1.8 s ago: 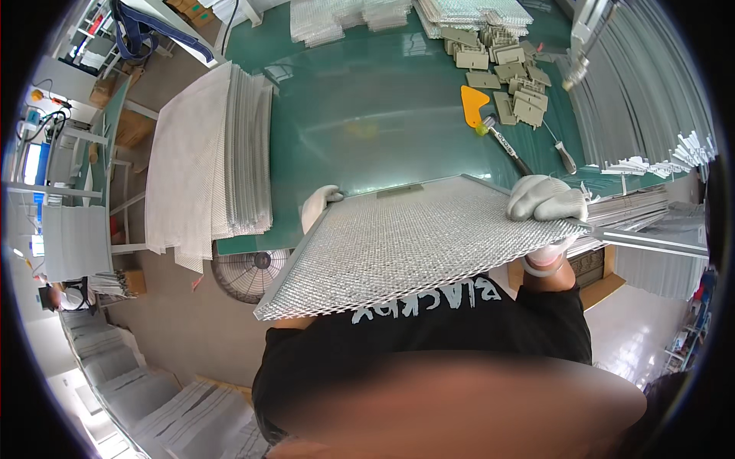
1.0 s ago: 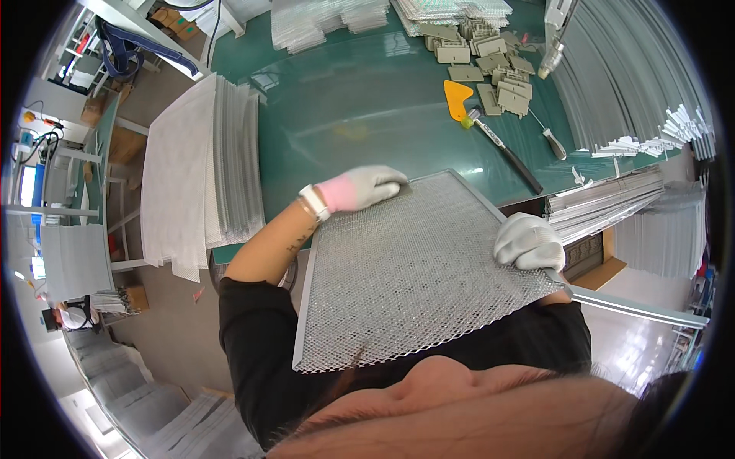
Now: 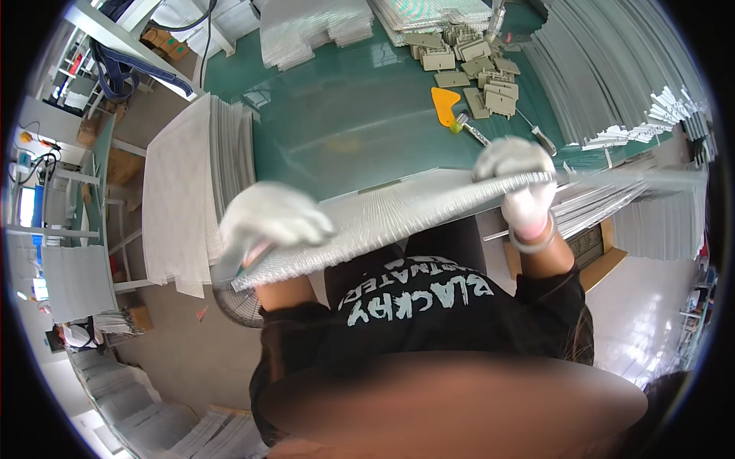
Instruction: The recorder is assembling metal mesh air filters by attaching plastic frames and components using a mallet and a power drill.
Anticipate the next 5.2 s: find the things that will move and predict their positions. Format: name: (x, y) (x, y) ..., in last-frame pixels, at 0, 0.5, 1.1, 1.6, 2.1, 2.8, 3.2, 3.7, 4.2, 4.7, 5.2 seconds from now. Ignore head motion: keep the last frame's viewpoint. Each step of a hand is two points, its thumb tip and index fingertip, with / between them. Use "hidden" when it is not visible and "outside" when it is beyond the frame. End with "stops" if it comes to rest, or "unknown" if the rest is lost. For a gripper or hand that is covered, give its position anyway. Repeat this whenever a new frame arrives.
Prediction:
metal mesh filter with frame: (396, 216) (361, 131) (356, 125) (359, 126) (368, 129) (387, 135) (389, 146) (379, 177) (376, 162) (364, 168) (358, 165)
left hand: (227, 275)/(295, 244) (251, 139)/(239, 127) (238, 135)/(232, 125) (239, 140)/(232, 128) (245, 131)/(236, 118) (264, 139)/(257, 129) (268, 150)/(256, 128) (291, 167)/(270, 149) (282, 131)/(225, 133) (250, 142)/(218, 129) (260, 141)/(234, 126)
right hand: (509, 190)/(500, 173) (461, 65)/(482, 88) (445, 71)/(501, 4) (446, 85)/(441, 63) (481, 80)/(475, 60) (494, 84)/(526, 37) (510, 114)/(495, 68) (461, 124)/(409, 112) (448, 110)/(375, 93) (443, 115)/(374, 98) (456, 98)/(405, 69)

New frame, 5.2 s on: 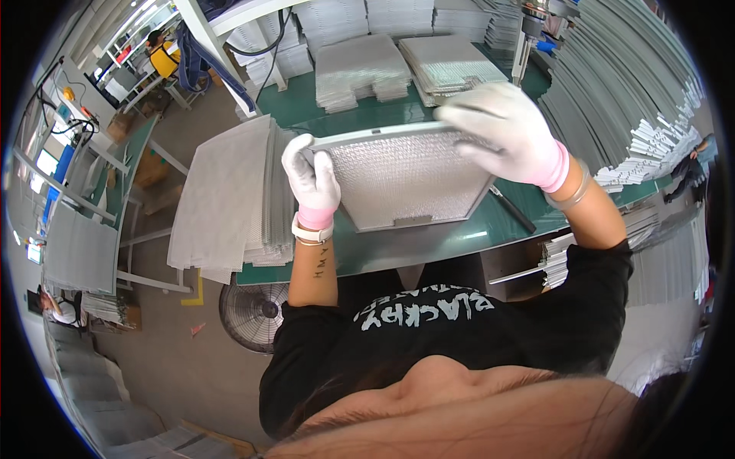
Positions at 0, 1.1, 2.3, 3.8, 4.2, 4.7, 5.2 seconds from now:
metal mesh filter with frame: (400, 178) (376, 158) (372, 159) (372, 160) (372, 159) (377, 156) (383, 151)
yellow-headed mallet: (503, 201) (633, 135) (517, 169) (501, 200) stops
power drill with screw feeder: (532, 23) (532, 23) (532, 23) (488, 59) (472, 62) (496, 79) (532, 91)
left hand: (320, 156)/(305, 138) (472, 158)/(475, 121) (470, 165)/(467, 136) (479, 149)/(470, 151) (485, 152)/(484, 141) (479, 154)/(480, 142) (487, 155)/(482, 144)
right hand: (470, 134)/(441, 109) (619, 175)/(635, 131) (530, 203)/(525, 170) outside outside (504, 26)/(477, 9) (528, 26)/(501, 8)

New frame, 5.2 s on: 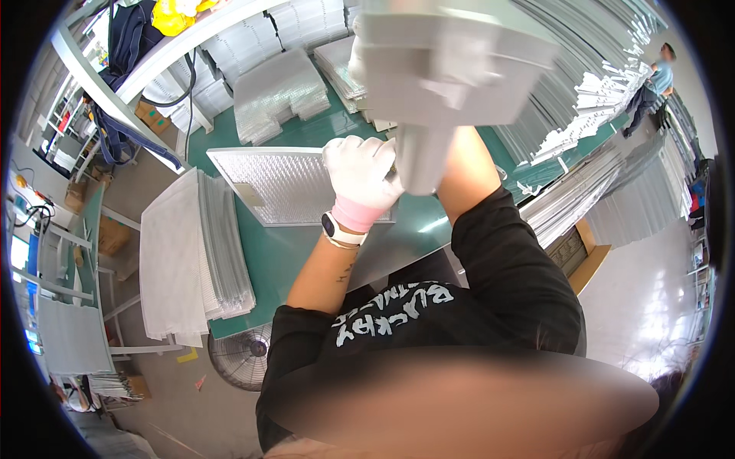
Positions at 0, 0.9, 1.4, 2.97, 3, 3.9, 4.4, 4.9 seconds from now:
metal mesh filter with frame: (301, 186) (345, 243) (420, 274) (432, 279) (432, 277) (349, 235) stops
yellow-headed mallet: (437, 198) (437, 198) (437, 198) (437, 198) (437, 198) (418, 178) (385, 156) (364, 153)
power drill with screw feeder: (442, 75) (352, 91) (364, 127) (405, 153) (398, 144) (404, 52) stops
left hand: (406, 160)/(397, 149) (366, 303)/(370, 285) (406, 265)/(392, 259) (430, 272)/(417, 264) (427, 272)/(413, 264) (296, 286)/(284, 271) (324, 330)/(316, 320) (328, 317)/(340, 310)
right hand: (413, 8)/outside outside (431, 28)/(400, 25) (489, 97)/(441, 86) (492, 75)/(446, 67) (437, 194)/(431, 177) (404, 175)/(388, 154) (384, 174)/(371, 153)

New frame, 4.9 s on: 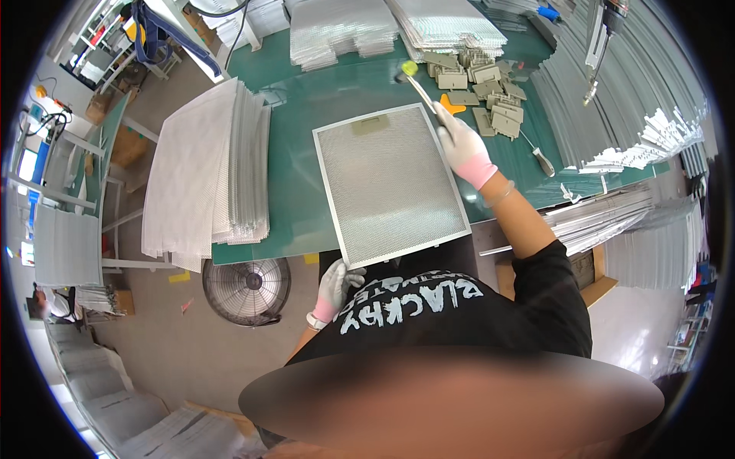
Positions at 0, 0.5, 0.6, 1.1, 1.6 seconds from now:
metal mesh filter with frame: (388, 184) (387, 185) (387, 187) (390, 160) (390, 160)
yellow-headed mallet: (431, 103) (338, 113) (344, 136) (378, 205) (402, 212)
left hand: (341, 262)/(355, 258) (349, 266)/(359, 261) (349, 265)/(359, 260) (342, 266)/(348, 252) (362, 270)/(369, 261)
right hand: (444, 132)/(436, 106) (367, 138)/(347, 114) (369, 148)/(350, 128) (407, 223)/(385, 204) (435, 232)/(414, 211)

